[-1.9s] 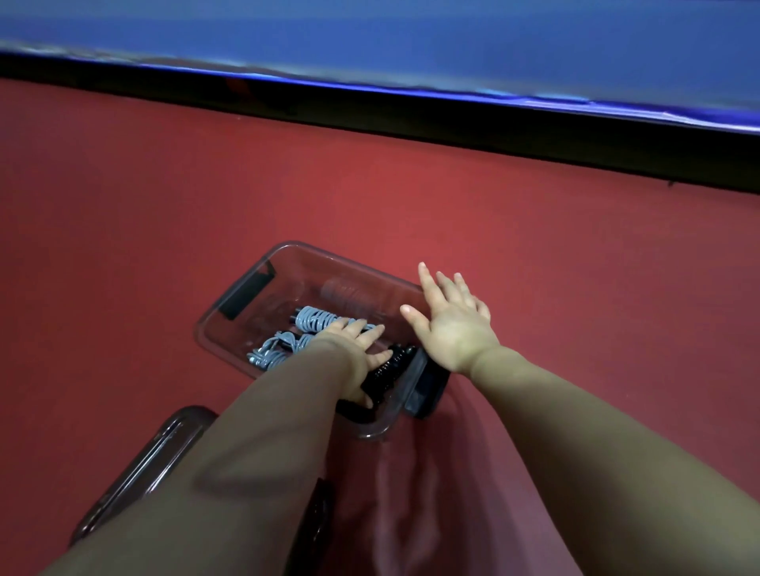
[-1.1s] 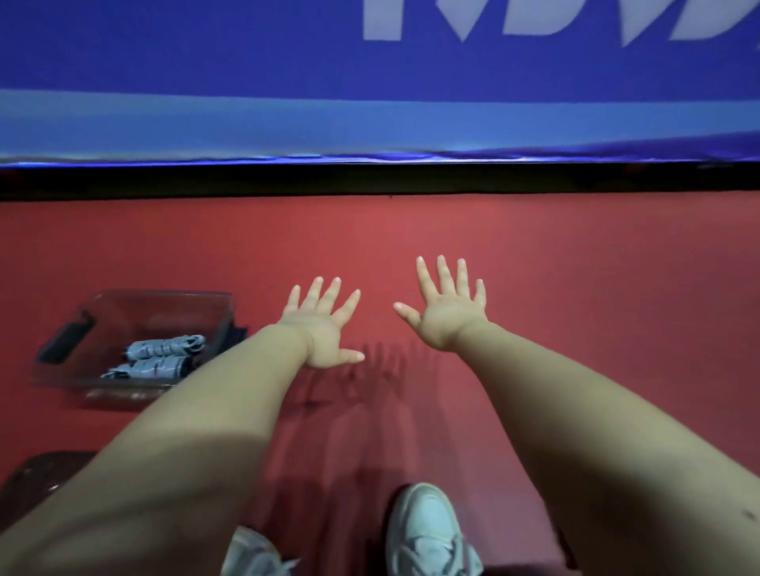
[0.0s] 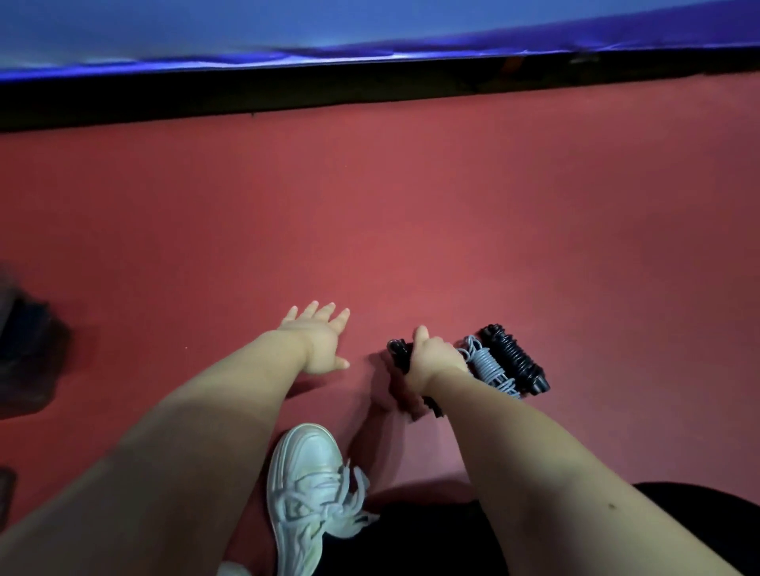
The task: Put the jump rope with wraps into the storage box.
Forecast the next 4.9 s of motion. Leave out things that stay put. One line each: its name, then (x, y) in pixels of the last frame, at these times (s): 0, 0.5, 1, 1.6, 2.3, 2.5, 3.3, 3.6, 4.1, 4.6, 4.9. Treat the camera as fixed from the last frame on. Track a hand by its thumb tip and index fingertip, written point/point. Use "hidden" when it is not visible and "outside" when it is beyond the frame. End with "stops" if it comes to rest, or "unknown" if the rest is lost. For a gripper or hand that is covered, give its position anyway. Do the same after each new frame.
black wrapped jump rope: (413, 375) (284, 297) (24, 265) outside outside outside stops
gray wrapped jump rope with white handles: (469, 395) (469, 395) (469, 395) (469, 395) (469, 395) (469, 395) (469, 395) (469, 395) (469, 395) (434, 392) (400, 360)
left hand: (349, 359)/(347, 301) (248, 288)/(249, 262) outside outside outside outside (39, 281)/outside (288, 300)/(280, 224) (449, 384)/(481, 358) (431, 371)/(422, 379) (389, 363)/(386, 345)
right hand: (413, 369)/(420, 339) (261, 304)/(259, 252) outside outside outside outside (52, 234)/(41, 131) (306, 256)/(324, 178) (480, 313)/(506, 271) (446, 325)/(460, 288) (431, 330)/(445, 289)

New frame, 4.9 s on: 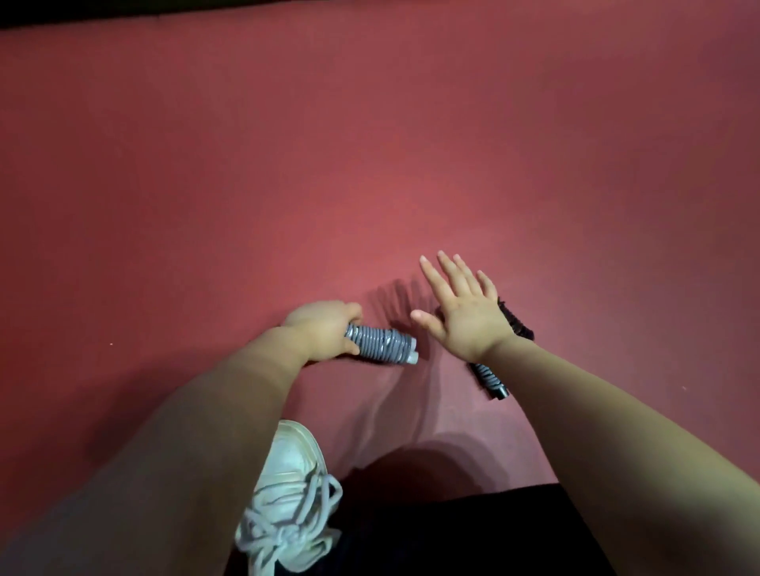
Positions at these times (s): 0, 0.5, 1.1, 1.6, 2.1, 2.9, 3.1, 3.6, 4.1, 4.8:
gray wrapped jump rope with white handles: (374, 343) (177, 281) outside outside outside outside stops
gray wrapped jump rope with black handles: (487, 376) (487, 376) (487, 376) (487, 376) (487, 376) (487, 376) (487, 376) (487, 376) (476, 339) (426, 329)
left hand: (362, 345)/(358, 323) (115, 318)/(131, 261) outside outside outside outside (127, 267)/(86, 105) (431, 328)/(436, 263) (443, 356)/(450, 292) (399, 329)/(412, 285)
right hand: (409, 310)/(424, 254) (196, 310)/(201, 241) outside outside outside outside (124, 133)/outside (434, 271)/(460, 189) (474, 368)/(491, 318) (438, 356)/(424, 299)

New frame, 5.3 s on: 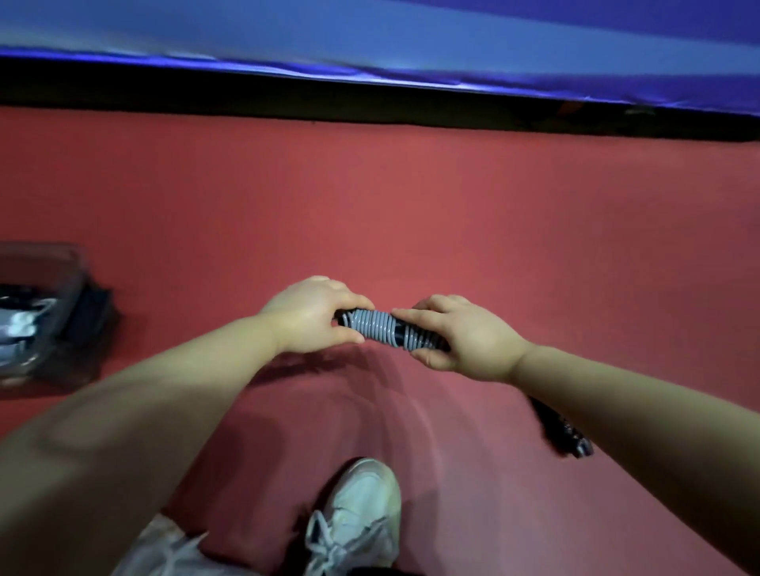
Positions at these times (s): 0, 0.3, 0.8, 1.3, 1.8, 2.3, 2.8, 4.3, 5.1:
gray wrapped jump rope with black handles: (389, 330) (193, 282) outside outside outside stops
black wrapped jump rope: (562, 428) hidden hidden hidden hidden hidden (558, 406) (8, 270) (46, 332)
left hand: (365, 338)/(376, 307) (161, 293)/(180, 261) outside outside (27, 311)/(7, 187) (380, 331)/(405, 234) (503, 406)/(531, 334) (2, 295)/outside (47, 356)/(24, 345)
right hand: (410, 353)/(391, 309) (211, 300)/(186, 253) outside outside (116, 277)/(118, 189) (428, 296)/(463, 226) (541, 428)/(595, 387) (63, 272)/(28, 239) (61, 312)/(46, 328)

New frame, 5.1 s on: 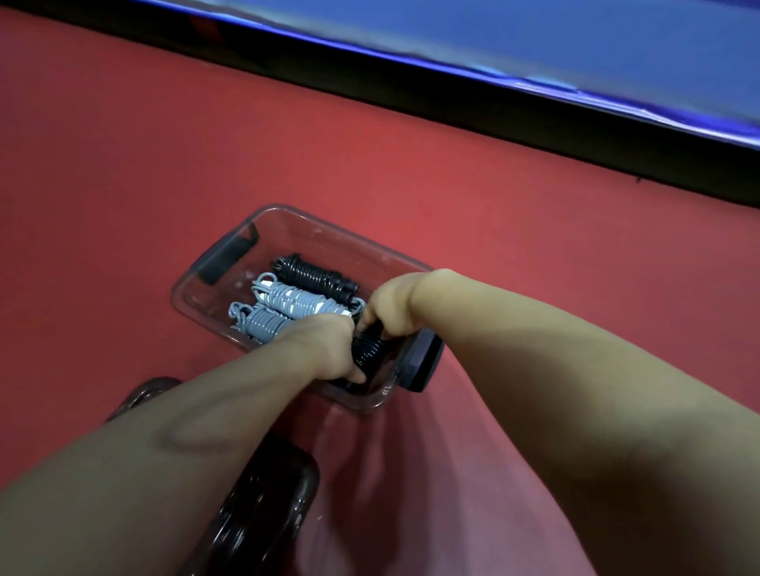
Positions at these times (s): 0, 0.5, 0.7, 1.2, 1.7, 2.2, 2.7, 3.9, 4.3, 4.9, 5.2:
translucent storage box lid with handle: (232, 487) (232, 487) (232, 487) (199, 495) (214, 487) (83, 410) (308, 273) (312, 291) (306, 292) (323, 300) (315, 303)
left hand: (363, 377)/(347, 352) (339, 323)/(344, 321) (236, 332)/(241, 322) (145, 450)/(111, 417) (128, 464)/(96, 433) outside (202, 245)/(210, 220) (374, 335)/(379, 279) (360, 328)/(371, 288) (271, 272)/(246, 202) (250, 274)/(236, 285)
right hand: (384, 330)/(358, 334) (365, 308)/(357, 285) (302, 319)/(298, 260) (213, 545)/(245, 470) (269, 543)/(317, 502) (155, 467)/(240, 396) (395, 305)/(435, 291) (392, 346)/(414, 362) (378, 353)/(414, 339) (364, 306)/(397, 256) (266, 310)/(276, 236)

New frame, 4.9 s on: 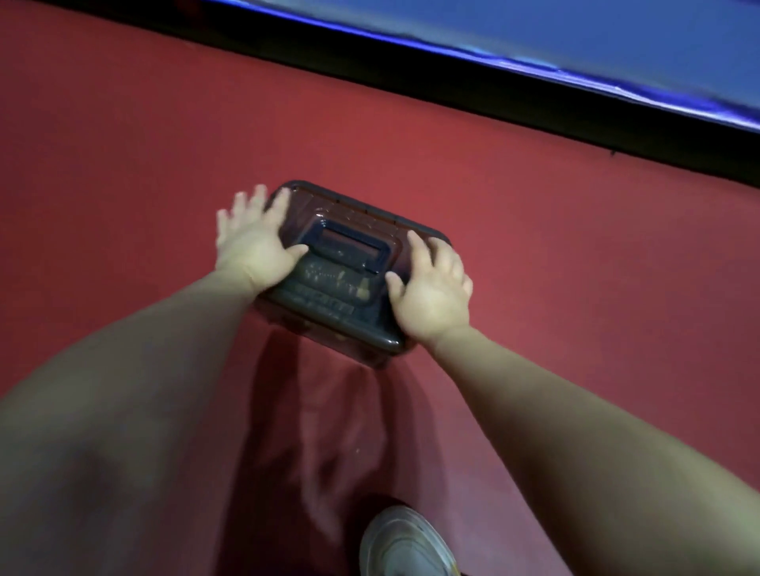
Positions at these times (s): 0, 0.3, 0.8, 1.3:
translucent storage box lid with handle: (350, 267) (340, 271) (334, 276) (339, 267)
left hand: (302, 245)/(276, 184) (284, 248)/(268, 259) (272, 242)/(257, 227) (290, 236)/(234, 189)
right hand: (391, 268)/(415, 226) (301, 278)/(302, 213) (302, 284)/(292, 215) (318, 280)/(332, 204)

